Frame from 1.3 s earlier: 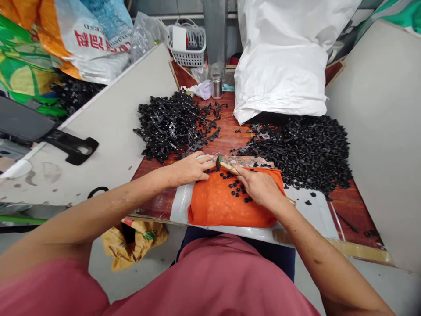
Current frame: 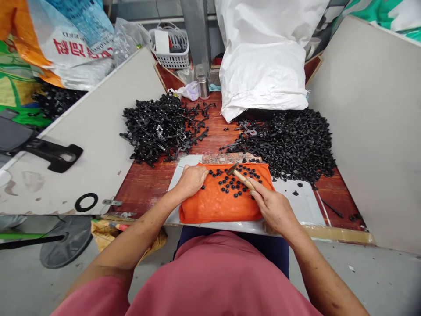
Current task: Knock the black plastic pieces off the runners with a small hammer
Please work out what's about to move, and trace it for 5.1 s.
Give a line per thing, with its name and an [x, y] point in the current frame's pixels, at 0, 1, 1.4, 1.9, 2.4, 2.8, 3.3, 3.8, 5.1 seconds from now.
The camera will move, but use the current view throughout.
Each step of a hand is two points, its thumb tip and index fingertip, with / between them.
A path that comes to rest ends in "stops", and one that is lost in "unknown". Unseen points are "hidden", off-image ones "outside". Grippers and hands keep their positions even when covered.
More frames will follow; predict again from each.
small hammer with green head and wooden handle: [247, 183] [227, 174] [228, 173] [226, 172] [242, 177] [250, 185] [250, 190] [248, 191] [234, 178]
black plastic runner: [206, 178] [206, 179] [206, 181] [206, 182] [203, 189] [195, 185] [206, 179] [208, 179] [210, 180]
left hand: [206, 171]/[204, 178] [206, 171]/[207, 174] [201, 178]/[211, 177] [205, 181]/[210, 184] [199, 187]/[213, 188] [199, 176]/[203, 178] [205, 165]/[207, 169] stops
right hand: [254, 191]/[247, 177] [231, 181]/[227, 168] [230, 177]/[225, 165] [232, 176]/[227, 166] [250, 186]/[244, 172] [259, 197]/[252, 181] [259, 201]/[252, 188] [257, 202]/[250, 188] [244, 189]/[238, 174]

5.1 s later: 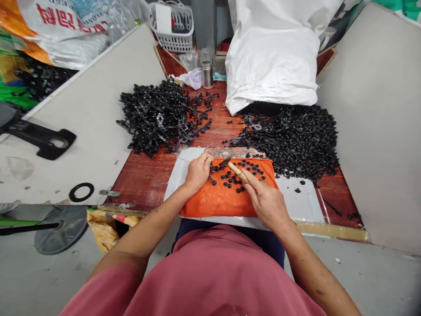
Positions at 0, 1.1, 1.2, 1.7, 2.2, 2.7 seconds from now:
small hammer with green head and wooden handle: [238, 173] [230, 173] [234, 168] [258, 188] [261, 204] [258, 201]
black plastic runner: [212, 174] [213, 174] [212, 174] [205, 162] hidden hidden
left hand: [209, 160]/[212, 161] [208, 162]/[212, 164] [209, 161]/[212, 164] [203, 144]/[207, 146] [235, 125]/[236, 124] [248, 128]/[247, 128]
right hand: [248, 185]/[242, 169] [240, 184]/[233, 169] [242, 182]/[236, 165] [265, 201]/[257, 182] [266, 214]/[259, 197] [266, 213]/[257, 197]

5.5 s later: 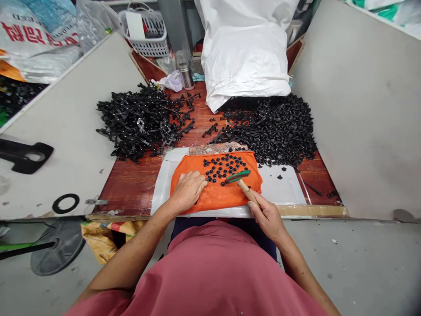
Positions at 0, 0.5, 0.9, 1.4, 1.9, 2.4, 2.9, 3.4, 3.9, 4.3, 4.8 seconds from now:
small hammer with green head and wooden handle: [247, 190] [245, 191] [245, 191] [231, 182] [224, 185] [228, 182] [237, 203] [237, 202] [237, 202] [238, 183] [230, 188]
black plastic runner: [201, 184] [197, 191] [198, 192] [199, 193] [203, 190] [204, 195] [202, 177] [203, 178] [203, 179] [206, 179] [206, 179]
left hand: [206, 182]/[202, 189] [204, 179]/[200, 189] [205, 180]/[202, 189] [207, 181]/[203, 189] [205, 184]/[205, 186] [205, 198]/[205, 195] [206, 177]/[205, 178] [207, 179]/[205, 180] [207, 179]/[205, 180] [208, 180]/[204, 182] [203, 179]/[202, 178]
right hand: [251, 202]/[244, 189] [249, 202]/[242, 189] [248, 202]/[242, 189] [239, 197]/[233, 178] [235, 196]/[228, 180] [239, 194]/[232, 177] [246, 215]/[238, 197] [246, 214]/[238, 197] [247, 213]/[239, 197] [246, 197]/[240, 179] [241, 198]/[233, 182]

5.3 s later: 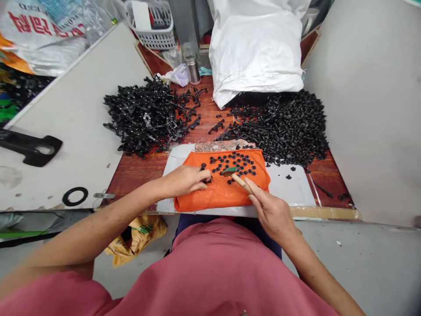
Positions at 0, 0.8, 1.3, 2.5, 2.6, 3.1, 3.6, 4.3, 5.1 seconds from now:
small hammer with green head and wooden handle: [242, 183] [239, 197] [240, 194] [235, 171] [231, 170] [229, 176] [236, 166] [238, 176] [232, 180]
left hand: [206, 184]/[207, 182] [211, 165]/[204, 163] [212, 163]/[205, 164] [211, 164]/[204, 164] [211, 164]/[205, 165] [209, 165]/[205, 165] [209, 166]/[205, 165] [207, 167]/[203, 168] [208, 171]/[203, 169]
right hand: [253, 197]/[245, 179] [247, 207]/[239, 193] [249, 204]/[241, 189] [245, 185]/[238, 167] [240, 184]/[234, 168] [237, 189]/[231, 172] [243, 182]/[237, 164] [247, 190]/[241, 173] [243, 195]/[235, 176]

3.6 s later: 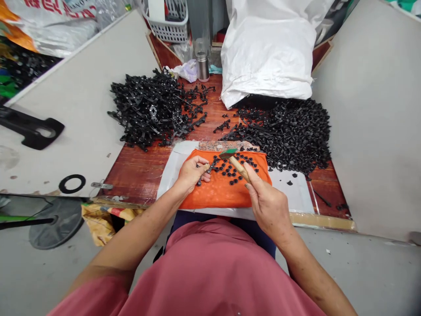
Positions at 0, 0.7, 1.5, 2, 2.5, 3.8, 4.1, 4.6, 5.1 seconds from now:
small hammer with green head and wooden handle: [240, 168] [241, 177] [235, 181] [270, 182] [276, 185] [258, 185] [252, 186] [211, 175] [245, 199]
black plastic runner: hidden hidden hidden hidden hidden [218, 190] [201, 189] [177, 200] [208, 188]
left hand: [212, 165]/[207, 164] [211, 166]/[206, 166] [211, 169]/[206, 168] [207, 158]/[204, 158] [200, 102]/[199, 97] [224, 187]/[220, 194] [205, 183]/[203, 191] [179, 193]/[179, 203] [207, 183]/[203, 191]
right hand: [246, 184]/[242, 165] [249, 192]/[244, 175] [244, 197]/[238, 178] [276, 197]/[272, 180] [283, 199]/[279, 185] [261, 193]/[256, 188] [254, 194]/[253, 198] [214, 180]/[217, 181] [252, 211]/[246, 197]

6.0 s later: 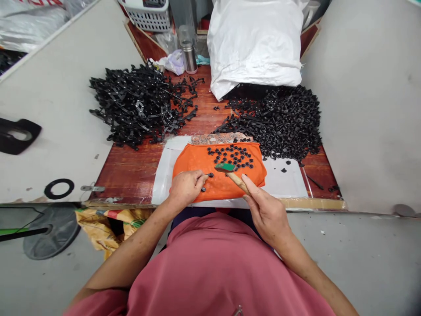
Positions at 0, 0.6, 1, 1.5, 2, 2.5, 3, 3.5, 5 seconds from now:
small hammer with green head and wooden handle: [238, 181] [231, 175] [228, 179] [228, 177] [246, 189] [242, 196] [242, 196] [242, 167] [232, 167]
black plastic runner: [205, 182] [205, 182] [204, 185] [204, 187] [201, 174] [211, 168] stops
left hand: [206, 176]/[202, 185] [206, 176]/[201, 185] [201, 187]/[211, 180] [202, 184]/[210, 182] [203, 165]/[206, 160] [207, 159]/[209, 161] [209, 159]/[211, 161] [209, 161]/[211, 161] [211, 167]/[213, 163]
right hand: [245, 197]/[240, 177] [239, 192]/[232, 173] [237, 191]/[230, 173] [237, 185]/[228, 170] [255, 201]/[246, 183] [248, 205]/[239, 189] [249, 206]/[239, 190] [251, 179]/[245, 164] [239, 175]/[232, 160]

